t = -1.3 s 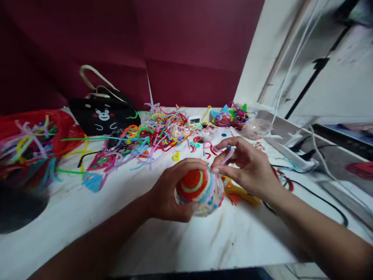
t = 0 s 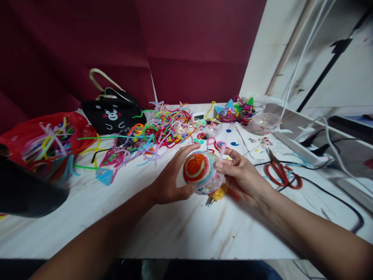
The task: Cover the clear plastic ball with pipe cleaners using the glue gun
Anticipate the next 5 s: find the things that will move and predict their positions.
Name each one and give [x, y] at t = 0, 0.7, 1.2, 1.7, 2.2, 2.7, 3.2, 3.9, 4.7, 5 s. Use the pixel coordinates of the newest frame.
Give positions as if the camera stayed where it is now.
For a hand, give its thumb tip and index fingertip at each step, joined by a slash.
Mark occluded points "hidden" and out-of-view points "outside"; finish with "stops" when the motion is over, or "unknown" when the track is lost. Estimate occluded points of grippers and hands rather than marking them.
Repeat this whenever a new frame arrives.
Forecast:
clear plastic ball with coiled pipe cleaners: [203, 172] [198, 173] [199, 172] [192, 163] [192, 164] [191, 162] [196, 170] [199, 175] stops
yellow hot glue gun: [220, 194] [220, 194] [220, 194] [220, 194] [230, 185] [250, 150] [265, 140] [261, 170] [259, 177] [260, 179]
lavender pipe cleaner: [220, 158] [215, 163] [214, 163] [207, 158] [206, 157] [207, 156] [214, 169] [218, 173] [221, 178] [223, 181]
left hand: [198, 187]/[200, 148] [205, 183]/[200, 158] [205, 182]/[200, 156] [199, 171]/[191, 148] [197, 171]/[191, 149] [197, 171]/[190, 147] [197, 183]/[197, 150] [201, 188]/[200, 155] stops
right hand: [214, 168]/[220, 151] [207, 172]/[219, 158] [209, 174]/[218, 158] [226, 169]/[230, 165] [240, 192]/[243, 193] [262, 157]/[253, 152] [257, 160]/[261, 151] [250, 183]/[251, 171] [249, 185]/[251, 170] [253, 189]/[253, 175]

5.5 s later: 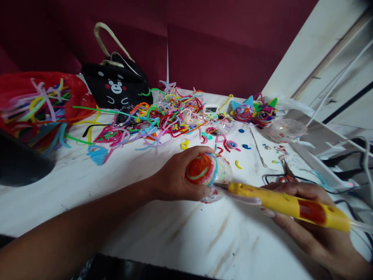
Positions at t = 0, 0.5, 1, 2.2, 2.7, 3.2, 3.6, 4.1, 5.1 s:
clear plastic ball with coiled pipe cleaners: [208, 177] [209, 177] [208, 177] [208, 177] [209, 179] [210, 181] [212, 185] [206, 172] [208, 181]
yellow hot glue gun: [287, 205] [293, 198] [290, 202] [292, 202] [294, 199] [295, 196] [294, 194] [288, 165] [257, 205]
lavender pipe cleaner: [237, 198] [235, 184] [236, 187] [235, 187] [237, 188] [238, 195] [241, 201] [230, 180] [232, 187]
left hand: [211, 193]/[213, 154] [208, 193]/[213, 155] [208, 192]/[213, 154] [206, 192]/[213, 155] [208, 195]/[214, 157] [208, 201]/[216, 158] [208, 204]/[219, 160] [205, 188]/[208, 147] [206, 194]/[213, 157]
right hand: [271, 214]/[277, 194] [270, 205]/[281, 188] [274, 211]/[283, 194] [275, 209]/[284, 194] [274, 204]/[283, 192] [274, 205]/[286, 190] [276, 201]/[284, 188] [269, 178]/[269, 174] [244, 174]/[244, 175]

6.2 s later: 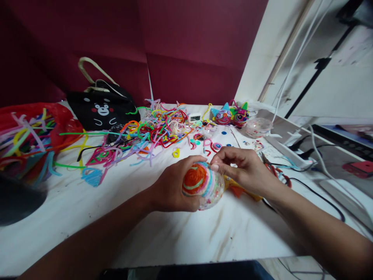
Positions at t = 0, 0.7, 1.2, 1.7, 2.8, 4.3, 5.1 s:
clear plastic ball with coiled pipe cleaners: [203, 185] [206, 192] [207, 191] [209, 167] [199, 170] [190, 160] [197, 169]
yellow hot glue gun: [236, 187] [236, 187] [236, 187] [236, 187] [236, 187] [243, 155] [254, 167]
lavender pipe cleaner: [212, 177] [217, 195] hidden hidden hidden hidden hidden
left hand: [199, 199]/[206, 162] [199, 206]/[216, 169] [197, 204]/[226, 172] [206, 190]/[203, 150] [200, 182]/[198, 153] [193, 170]/[188, 145] [198, 178]/[196, 152]
right hand: [210, 167]/[214, 169] [216, 184]/[213, 163] [219, 190]/[209, 165] [222, 174]/[220, 163] [222, 174]/[220, 167] [251, 174]/[246, 167] [244, 184]/[247, 172]

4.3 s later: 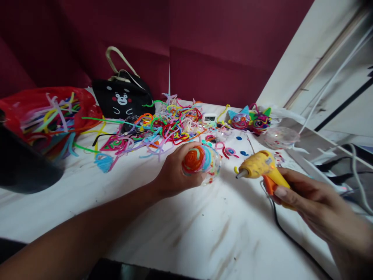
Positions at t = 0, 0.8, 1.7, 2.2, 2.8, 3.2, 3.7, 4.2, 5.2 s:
clear plastic ball with coiled pipe cleaners: [201, 163] [207, 174] [208, 176] stops
yellow hot glue gun: [263, 168] [274, 183] [273, 189] [274, 190] [273, 193] [274, 196] [277, 194] [275, 194] [276, 199]
left hand: [203, 174]/[201, 147] [206, 184]/[209, 155] [207, 187]/[211, 158] [211, 189]/[212, 159] [212, 188]/[212, 160] [213, 189]/[211, 160] [211, 188]/[211, 161] stops
right hand: [271, 191]/[264, 182] [259, 201]/[264, 187] [261, 205]/[265, 186] [260, 204]/[263, 186] [264, 206]/[267, 193] [265, 206]/[265, 201] [268, 204]/[272, 194] [266, 208]/[266, 197] [267, 206]/[271, 196]

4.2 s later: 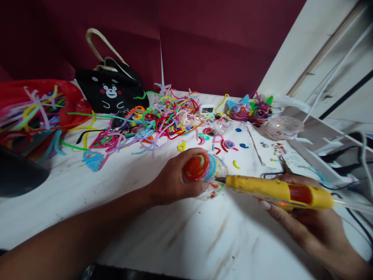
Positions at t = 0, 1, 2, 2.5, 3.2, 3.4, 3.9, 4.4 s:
clear plastic ball with coiled pipe cleaners: [205, 174] [204, 174] [204, 175] [204, 175] [197, 164] [196, 164] [199, 169] [201, 169]
yellow hot glue gun: [277, 191] [278, 196] [280, 200] [281, 200] [246, 184] [235, 191] [224, 205] [224, 205]
left hand: [207, 187]/[207, 157] [204, 187]/[205, 158] [206, 186]/[205, 159] [206, 187]/[205, 160] [194, 176]/[196, 148] [193, 176]/[197, 147] [197, 179]/[199, 146] [197, 180]/[200, 149]
right hand: [267, 206]/[267, 195] [268, 204]/[273, 193] [269, 205]/[275, 194] [269, 206]/[276, 194] [249, 196]/[246, 179] [244, 198]/[242, 179] [205, 191]/[223, 154] [207, 189]/[224, 154]

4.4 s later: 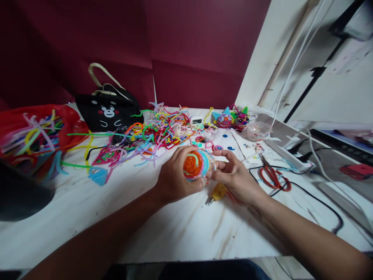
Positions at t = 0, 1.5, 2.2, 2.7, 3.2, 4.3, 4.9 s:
clear plastic ball with coiled pipe cleaners: [199, 166] [204, 170] [205, 169] [207, 171] [208, 172] [217, 155] [214, 156]
left hand: [197, 177]/[197, 151] [204, 184]/[199, 152] [200, 187]/[201, 152] [198, 192]/[210, 159] [202, 195]/[210, 158] [223, 174]/[215, 141] [220, 167]/[207, 144]
right hand: [206, 177]/[216, 154] [214, 178]/[217, 154] [213, 173]/[218, 158] [217, 174]/[213, 163] unknown

